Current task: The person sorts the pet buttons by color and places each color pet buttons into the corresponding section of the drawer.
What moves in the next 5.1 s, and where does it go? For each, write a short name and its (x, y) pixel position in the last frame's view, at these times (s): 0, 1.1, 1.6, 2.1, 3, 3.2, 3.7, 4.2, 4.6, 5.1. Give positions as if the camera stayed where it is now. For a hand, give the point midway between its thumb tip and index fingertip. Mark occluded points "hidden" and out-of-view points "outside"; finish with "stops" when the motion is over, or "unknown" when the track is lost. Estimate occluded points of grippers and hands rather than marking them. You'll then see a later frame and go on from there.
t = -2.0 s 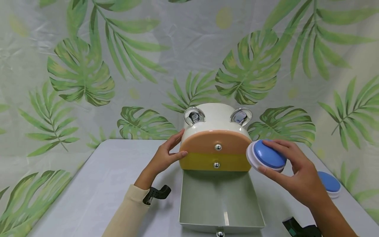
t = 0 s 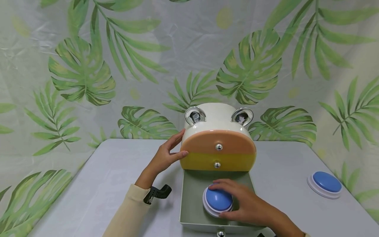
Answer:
blue pet button with white base: (218, 201) (217, 209) stops
right hand: (216, 200) (214, 208) (215, 209) (215, 209) (222, 200) (227, 196) (247, 179) (270, 164) (289, 157) (305, 155)

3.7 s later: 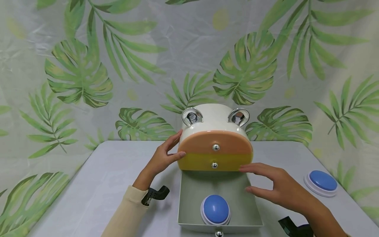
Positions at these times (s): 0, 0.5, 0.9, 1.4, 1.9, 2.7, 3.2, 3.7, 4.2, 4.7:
right hand: (244, 178) (267, 163) (285, 157) (301, 154) (311, 157) (321, 167) (321, 171) (320, 172) stops

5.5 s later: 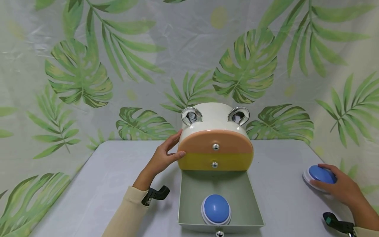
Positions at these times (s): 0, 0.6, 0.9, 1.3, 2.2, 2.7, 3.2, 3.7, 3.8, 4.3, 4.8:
blue pet button with white base: (320, 178) (315, 169) (307, 162) (293, 157) (270, 162) (251, 174) (233, 184) (228, 188) (228, 188) (227, 187) (217, 185)
right hand: (317, 171) (312, 162) (304, 157) (290, 153) (268, 160) (248, 172) (230, 183) (225, 187) stops

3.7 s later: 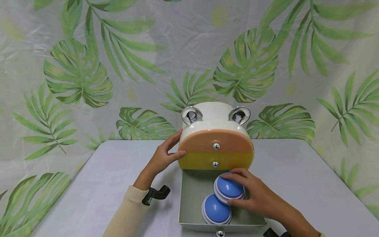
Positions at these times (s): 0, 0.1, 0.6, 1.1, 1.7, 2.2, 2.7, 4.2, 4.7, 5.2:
blue pet button with white base: (229, 188) (229, 188) (227, 188) (218, 186) (217, 186) stops
green drawer with silver knob: (220, 200) (220, 200) (220, 200) (220, 200) (220, 200) (220, 200) (220, 200) (220, 201) (220, 194) (219, 189)
right hand: (225, 187) (225, 187) (224, 189) (224, 188) (225, 189) (221, 199) (219, 220) outside (220, 230) (218, 219)

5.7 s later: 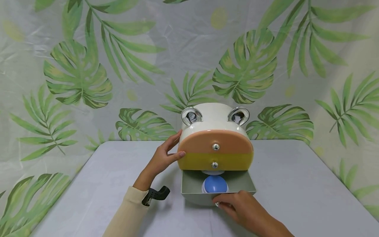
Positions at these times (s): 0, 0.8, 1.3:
green drawer with silver knob: (217, 185) (216, 180) (214, 177)
right hand: (217, 204) (215, 191) (213, 185)

